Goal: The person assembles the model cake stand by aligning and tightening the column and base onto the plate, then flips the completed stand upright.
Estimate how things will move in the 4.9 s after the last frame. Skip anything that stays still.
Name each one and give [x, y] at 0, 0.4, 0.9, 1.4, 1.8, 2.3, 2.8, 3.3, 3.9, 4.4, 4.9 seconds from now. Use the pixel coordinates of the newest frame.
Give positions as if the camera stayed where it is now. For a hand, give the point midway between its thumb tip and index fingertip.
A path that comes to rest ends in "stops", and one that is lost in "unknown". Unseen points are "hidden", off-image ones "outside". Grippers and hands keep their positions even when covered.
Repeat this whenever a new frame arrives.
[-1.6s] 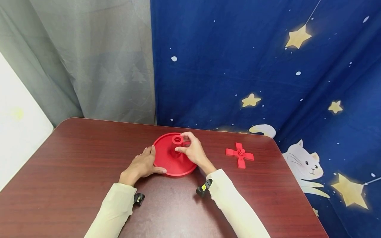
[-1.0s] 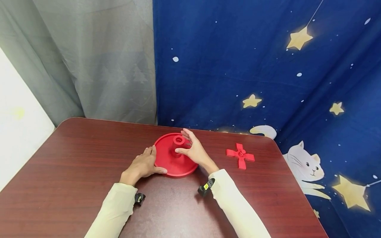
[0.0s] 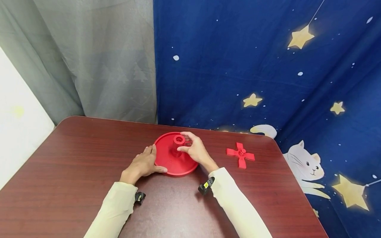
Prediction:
right hand: [175, 141] [175, 141] [175, 142] [175, 143] [176, 139] [175, 141] [175, 141] [175, 141] [175, 142] [210, 140] [245, 149]

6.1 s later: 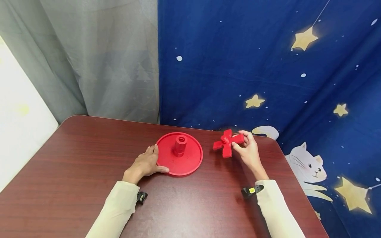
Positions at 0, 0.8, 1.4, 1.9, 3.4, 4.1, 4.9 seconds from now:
red cross-shaped base: [228, 142] [195, 137] [185, 135] [182, 133] stops
right hand: [233, 138] [198, 133] [182, 135] [178, 135] [176, 137] [173, 141] [175, 135]

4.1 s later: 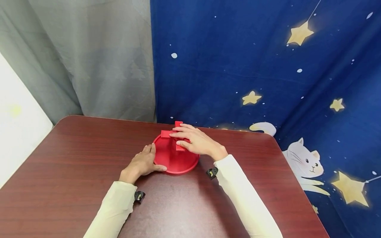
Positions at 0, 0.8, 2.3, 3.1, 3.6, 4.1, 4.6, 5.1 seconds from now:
right hand: [170, 140] [171, 133] [182, 141] [185, 134] [184, 140] [182, 138] [184, 131] [185, 136]

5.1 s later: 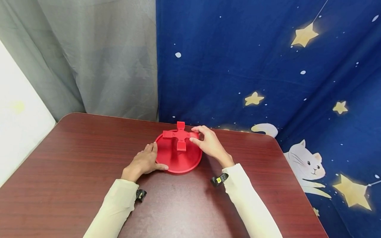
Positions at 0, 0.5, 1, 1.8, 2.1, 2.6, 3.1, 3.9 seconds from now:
right hand: [188, 136] [185, 142] [185, 141] [187, 131] [187, 132] [185, 131] [188, 132] [190, 156]

